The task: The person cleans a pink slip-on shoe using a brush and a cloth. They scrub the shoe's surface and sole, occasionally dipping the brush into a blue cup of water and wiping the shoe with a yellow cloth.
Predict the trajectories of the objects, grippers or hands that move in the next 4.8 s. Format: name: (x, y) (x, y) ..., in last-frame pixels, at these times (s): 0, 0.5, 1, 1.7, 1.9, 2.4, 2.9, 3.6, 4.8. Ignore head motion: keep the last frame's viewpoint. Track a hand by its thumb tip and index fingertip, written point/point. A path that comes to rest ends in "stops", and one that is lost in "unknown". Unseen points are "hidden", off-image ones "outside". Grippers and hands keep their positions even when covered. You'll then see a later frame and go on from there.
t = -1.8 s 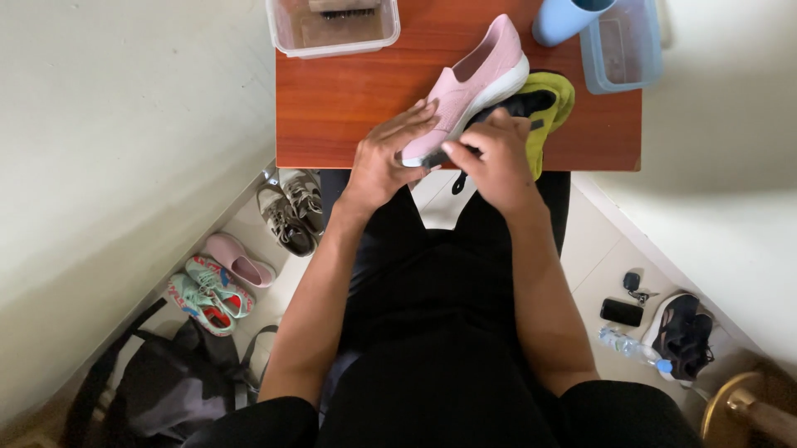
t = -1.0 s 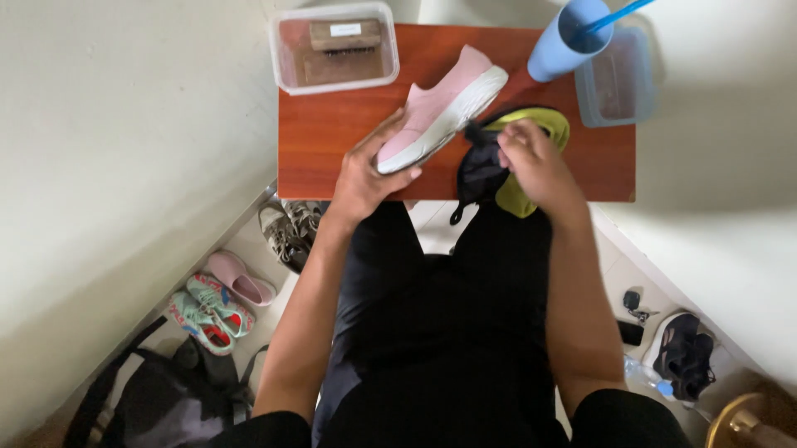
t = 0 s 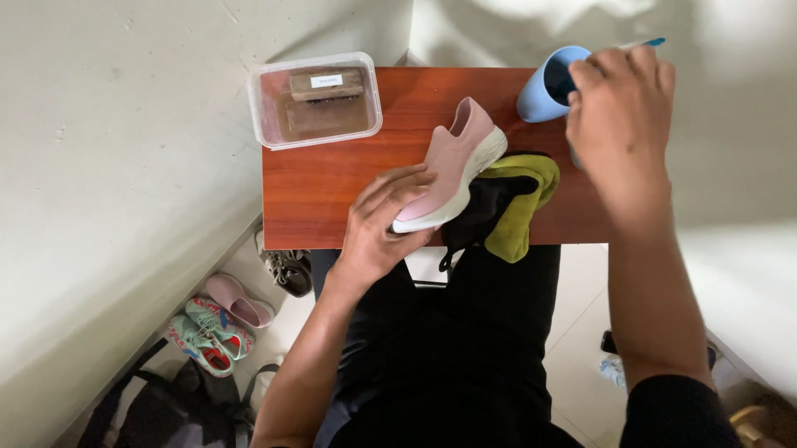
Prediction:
pink slip-on shoe with white sole: (451, 167) (462, 167) (462, 165) (466, 169) (467, 166) (460, 168) (456, 175) (439, 178) (421, 163)
yellow and black cloth: (504, 203) (503, 207) (520, 191) (500, 204) (496, 205) (491, 199) (492, 201) (483, 213) (481, 208)
left hand: (441, 220)/(430, 193) (453, 220)/(440, 198) (458, 214)/(437, 195) (470, 231)/(453, 201) (473, 232)/(458, 198) (464, 233)/(448, 192) (455, 242)/(439, 205) (409, 240)/(408, 204) (373, 215)/(370, 174)
right hand: (582, 93)/(577, 76) (511, 189)/(514, 183) (561, 157)/(568, 183) (502, 200)/(502, 192) (481, 235)/(480, 226) (480, 230)/(462, 220) (480, 220)/(469, 205) (494, 199)/(482, 187) (459, 223)/(471, 185)

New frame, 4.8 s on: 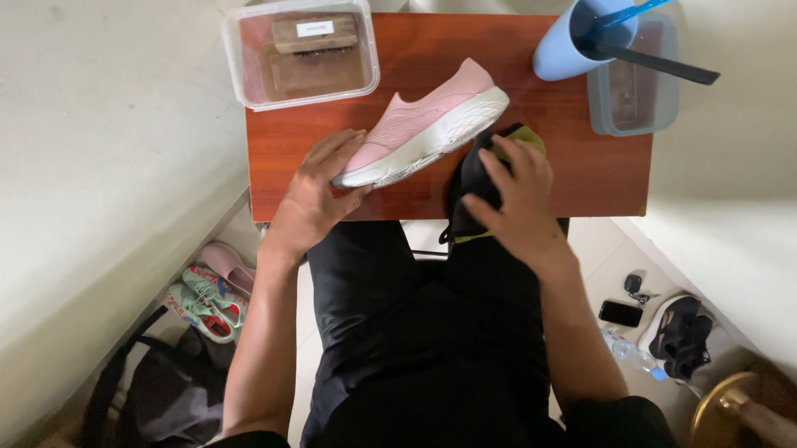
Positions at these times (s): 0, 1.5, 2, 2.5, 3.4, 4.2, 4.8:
pink slip-on shoe with white sole: (423, 128) (450, 147) stops
small black-handled brush: (654, 62) (651, 67) (625, 89) (584, 131) (511, 138) (489, 155) (521, 137)
yellow and black cloth: (489, 180) (524, 184) stops
left hand: (369, 188)/(365, 141) (398, 197)/(405, 159) (404, 193)/(402, 155) (422, 192)/(394, 168) (423, 188)/(411, 164) stops
right hand: (464, 196)/(479, 154) (657, 79)/(662, 68) (625, 122)/(636, 126) (594, 148)/(583, 148) (497, 134)/(536, 142) (471, 151)/(505, 159) (508, 122)/(549, 140)

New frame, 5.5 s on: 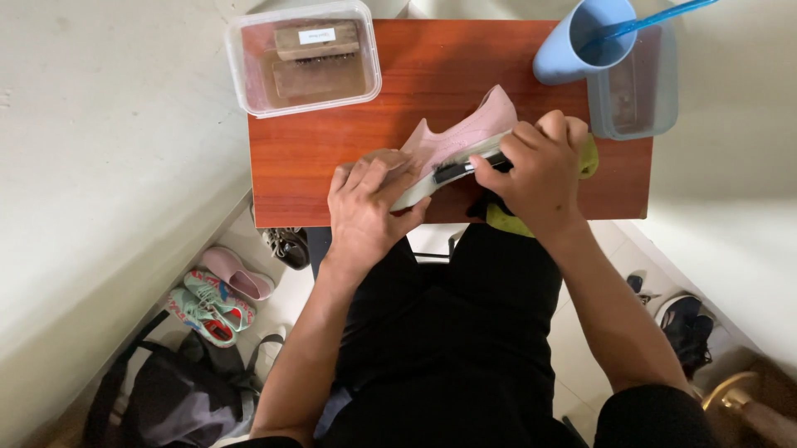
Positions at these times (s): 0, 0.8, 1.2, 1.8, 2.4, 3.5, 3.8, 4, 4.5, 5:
small black-handled brush: (493, 161) (543, 141) (533, 143) (524, 147) (491, 160) (505, 157) (499, 166) (531, 146) (532, 140) (514, 149)
left hand: (429, 195)/(415, 179) (430, 196)/(416, 178) (429, 197)/(413, 184) (431, 194)/(414, 180) (433, 192)/(416, 174) (429, 194)/(413, 177) (429, 194)/(412, 176) (429, 193)/(413, 174) (427, 189)/(414, 167) (424, 187)/(413, 161)
right hand: (467, 151)/(515, 167) (523, 126)/(566, 143) (518, 129)/(557, 145) (504, 137)/(549, 148) (463, 159)/(508, 164) (495, 145)/(520, 156) (474, 155)/(521, 165) (514, 131)/(559, 147) (517, 127)/(567, 142) (492, 145)/(540, 141)

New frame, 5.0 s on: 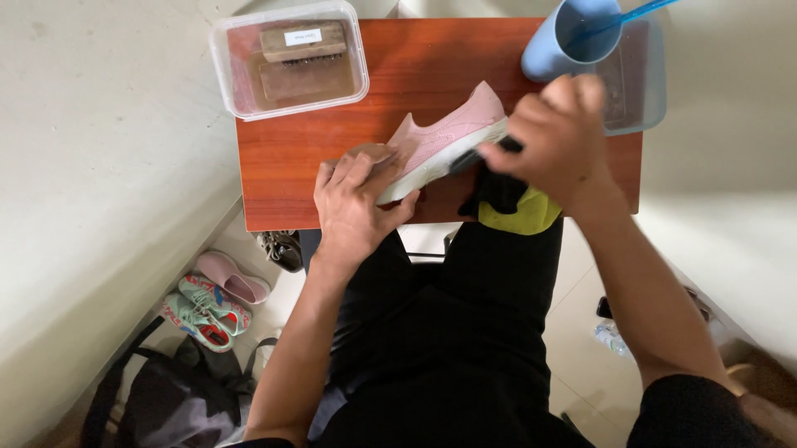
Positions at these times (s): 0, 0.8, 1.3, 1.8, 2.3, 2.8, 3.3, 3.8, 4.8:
small black-handled brush: (504, 146) (506, 129) (504, 130) (512, 128) (517, 126) (479, 175) (453, 195) stops
right hand: (482, 142)/(530, 138) (491, 119)/(537, 128) (488, 118)/(537, 130) (497, 116)/(545, 128) (510, 111)/(550, 136) (479, 175)/(480, 170) (449, 185)/(439, 193) (452, 189)/(440, 202) (451, 188)/(445, 205)

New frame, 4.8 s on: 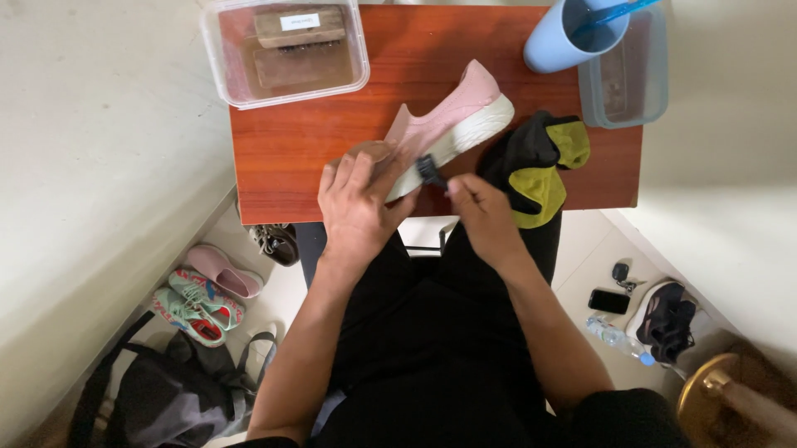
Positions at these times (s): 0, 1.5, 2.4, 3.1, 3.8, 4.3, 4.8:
small black-handled brush: (458, 192) (480, 166) (450, 193) (461, 200) (472, 193) (457, 208) (463, 195)
left hand: (418, 181)/(404, 164) (422, 182)/(408, 168) (410, 193)/(402, 149) (419, 191)/(418, 144) (420, 192)/(421, 154) stops
right hand: (452, 182)/(446, 199) (478, 161)/(488, 177) (443, 184)/(455, 212) (450, 192)/(455, 212) (460, 184)/(462, 212) (444, 199)/(452, 230) (455, 187)/(461, 216)

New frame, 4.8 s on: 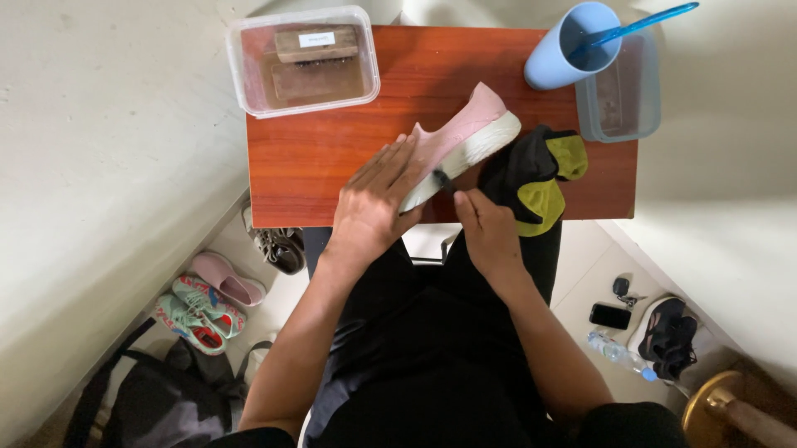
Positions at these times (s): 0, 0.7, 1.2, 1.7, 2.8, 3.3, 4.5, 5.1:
small black-handled brush: (466, 202) (465, 203) (489, 185) (481, 191) (483, 187) (486, 183) (489, 176) (473, 188)
right hand: (458, 194)/(464, 222) (459, 195)/(463, 223) (486, 175)/(490, 205) (472, 186)/(475, 214) (480, 178)/(485, 212) (488, 174)/(494, 207) (484, 170)/(494, 198) (465, 182)/(478, 206)

